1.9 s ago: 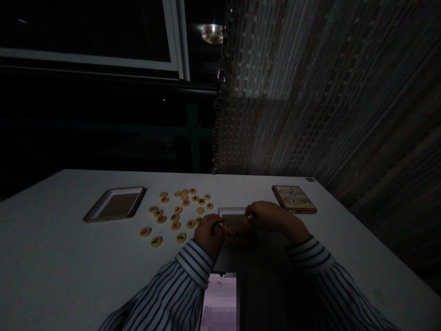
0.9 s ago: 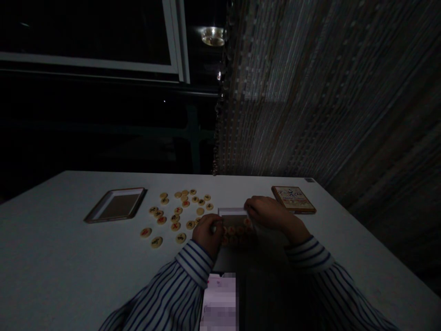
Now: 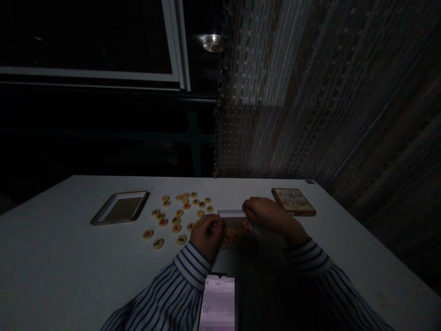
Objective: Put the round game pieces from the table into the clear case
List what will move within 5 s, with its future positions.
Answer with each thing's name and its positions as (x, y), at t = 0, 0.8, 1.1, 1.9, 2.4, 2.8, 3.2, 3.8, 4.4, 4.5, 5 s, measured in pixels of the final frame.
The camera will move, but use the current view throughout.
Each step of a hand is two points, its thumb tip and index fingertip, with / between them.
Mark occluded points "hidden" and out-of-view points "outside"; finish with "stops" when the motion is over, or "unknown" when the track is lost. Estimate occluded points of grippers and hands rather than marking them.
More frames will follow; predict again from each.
round wooden game piece with red character: (148, 234) hidden hidden hidden hidden (146, 234) (148, 233) (145, 229) (143, 222) (144, 223) (151, 224)
left hand: (220, 222)/(222, 222) (172, 210)/(172, 210) (148, 211)/(149, 212) (148, 220)/(148, 217) (148, 228)/(150, 222) (151, 236)/(155, 225) (150, 236)/(155, 226) (150, 229)/(153, 221) (150, 224)/(152, 215) (151, 224)/(153, 215) (160, 225)/(162, 216)
right hand: (247, 210)/(247, 212) (241, 211)/(238, 211) (240, 204)/(235, 201) (181, 216)/(179, 215) (168, 233)/(164, 229) (169, 237)/(168, 237) (170, 238)/(169, 237) (169, 238)/(168, 237) (171, 235)/(168, 234) (171, 231)/(168, 229) (188, 216)/(184, 211)

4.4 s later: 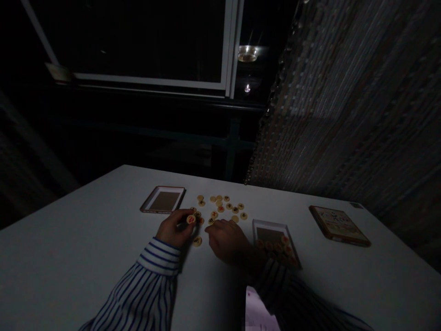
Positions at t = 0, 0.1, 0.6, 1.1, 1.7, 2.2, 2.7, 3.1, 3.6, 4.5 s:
round wooden game piece with red character: (191, 219) (192, 219) (200, 221) (213, 230) (237, 242) (258, 229) (262, 231) stops
left hand: (193, 221)/(194, 213) (194, 221)/(195, 213) (204, 224)/(203, 216) (218, 233)/(215, 225) (240, 247)/(242, 237) (262, 234)/(263, 223) (261, 231)/(263, 225) (259, 230)/(259, 225) (265, 232)/(261, 229) (262, 233)/(260, 230)
right hand: (211, 236)/(207, 235) (213, 232)/(208, 230) (232, 220)/(226, 215) (261, 216)/(254, 210) (278, 215)/(270, 206) (280, 215)/(271, 206) (279, 215)/(272, 209) (280, 222)/(277, 225) (273, 230)/(269, 232) (273, 231)/(268, 234)

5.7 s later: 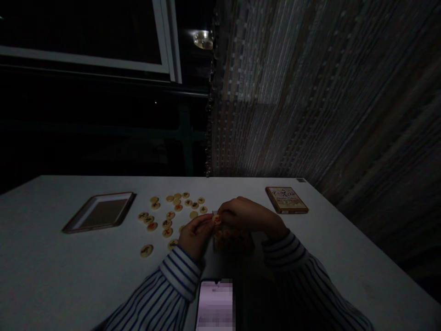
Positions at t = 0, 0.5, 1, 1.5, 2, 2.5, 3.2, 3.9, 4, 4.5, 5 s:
round wooden game piece with red character: (217, 220) (219, 223) (218, 223) (218, 222) (216, 221) (216, 219) (232, 213) (234, 220) (234, 221) stops
right hand: (223, 216)/(218, 219) (224, 218)/(219, 221) (224, 218)/(217, 220) (224, 217)/(217, 220) (223, 219)/(216, 219) (217, 226)/(215, 219) (236, 217)/(233, 213) (236, 222)/(235, 220) (236, 222)/(235, 220) (237, 223)/(234, 221) (239, 225)/(235, 222)

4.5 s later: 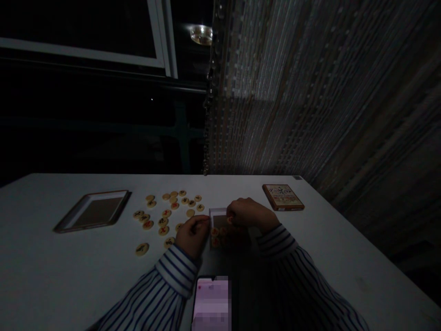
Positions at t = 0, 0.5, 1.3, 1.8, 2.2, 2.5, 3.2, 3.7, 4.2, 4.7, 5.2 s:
round wooden game piece with red character: (148, 224) (148, 224) (148, 224) (148, 224) (148, 224) (148, 224) (149, 224) (150, 223) (150, 223) (151, 218) (157, 217)
left hand: (210, 223)/(209, 220) (210, 223)/(210, 221) (210, 224)/(210, 222) (211, 223)/(210, 221) (212, 225)/(211, 221) (199, 216)/(198, 212) (148, 214)/(147, 211) (150, 228)/(150, 218) (151, 224)/(151, 218) (153, 219)/(153, 211) (160, 220)/(159, 210)
right hand: (234, 221)/(231, 218) (236, 222)/(231, 219) (240, 217)/(235, 216) (239, 215)/(235, 215) (226, 194)/(223, 192) (223, 191)/(218, 186) (203, 208)/(197, 205) (198, 219)/(192, 213) (198, 218)/(192, 212) (201, 215)/(195, 209) (206, 209)/(200, 203)

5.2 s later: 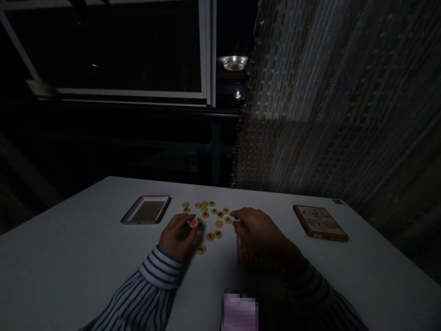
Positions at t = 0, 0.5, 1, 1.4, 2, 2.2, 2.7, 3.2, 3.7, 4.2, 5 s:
round wooden game piece with red character: (194, 222) (204, 222) (224, 217) (229, 226) (232, 232) (233, 233) (237, 235) (238, 232) (238, 231) (240, 229) (253, 231)
left hand: (196, 226)/(195, 217) (207, 225)/(207, 216) (226, 221)/(226, 212) (231, 229)/(231, 222) (239, 235)/(233, 229) (240, 236)/(233, 229) (238, 231)/(234, 230) (238, 231)/(235, 228) (237, 231)/(235, 229) (237, 231)/(236, 227) (236, 238)/(235, 232)
right hand: (236, 223)/(230, 216) (243, 217)/(236, 209) (249, 212)/(243, 204) (253, 211)/(246, 202) (250, 220)/(243, 209) (249, 223)/(242, 213) (248, 230)/(240, 223) (243, 234)/(238, 231) (239, 235)/(238, 231) (243, 233)/(242, 229) (256, 234)/(255, 232)

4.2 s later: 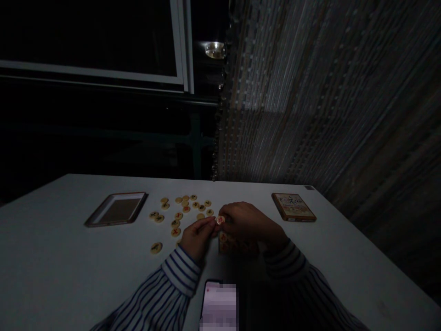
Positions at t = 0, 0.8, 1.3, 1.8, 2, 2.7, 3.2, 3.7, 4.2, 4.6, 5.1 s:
round wooden game piece with red character: (220, 220) (233, 221) (232, 225) (232, 227) stops
left hand: (217, 222)/(217, 218) (216, 229)/(216, 224) (216, 230)/(217, 225) stops
right hand: (222, 223)/(222, 220) (236, 223)/(236, 222) (236, 225)/(235, 224) (236, 226)/(233, 225) (237, 226)/(233, 225) (238, 227)/(234, 227) (238, 227)/(235, 227) (238, 227)/(235, 226) (238, 226)/(234, 226) (237, 212)/(237, 214) (236, 204)/(235, 205)

